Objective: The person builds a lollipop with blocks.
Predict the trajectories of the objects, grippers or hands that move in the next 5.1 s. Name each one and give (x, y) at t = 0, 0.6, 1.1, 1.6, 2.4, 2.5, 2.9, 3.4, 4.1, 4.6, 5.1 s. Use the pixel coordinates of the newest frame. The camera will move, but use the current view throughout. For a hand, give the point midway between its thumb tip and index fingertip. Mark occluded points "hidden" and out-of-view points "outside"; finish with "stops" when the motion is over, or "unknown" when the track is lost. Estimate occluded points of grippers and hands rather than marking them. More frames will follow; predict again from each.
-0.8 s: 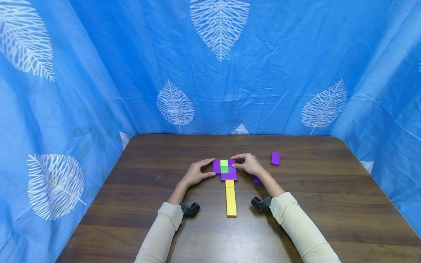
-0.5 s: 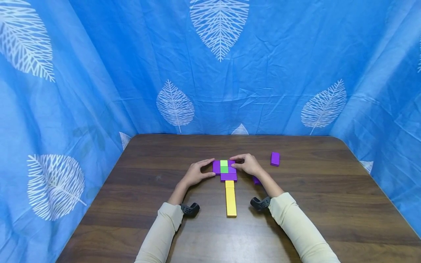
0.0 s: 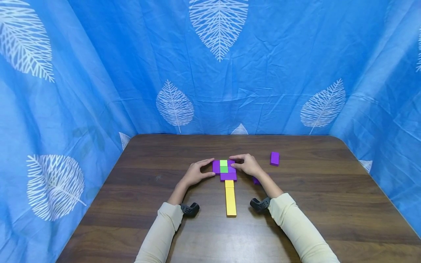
purple rectangular block: (256, 180) (256, 180) (256, 180) (263, 179) (243, 154) (238, 151) (227, 154) stops
right hand: (232, 161) (255, 165) (269, 176) (269, 179) (248, 156) (244, 153) (232, 155) (232, 155) (231, 156) (232, 155) (240, 157)

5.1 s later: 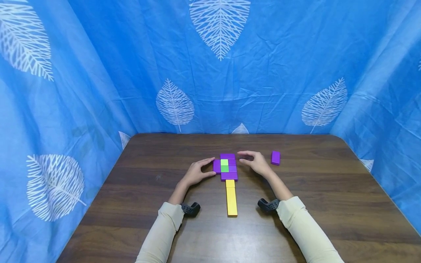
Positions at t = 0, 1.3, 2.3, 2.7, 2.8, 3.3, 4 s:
purple rectangular block: (276, 158) (276, 157) (245, 163) (240, 165) (239, 165) (239, 165) hidden
right hand: (241, 157) (279, 157) (249, 163) (242, 165) stops

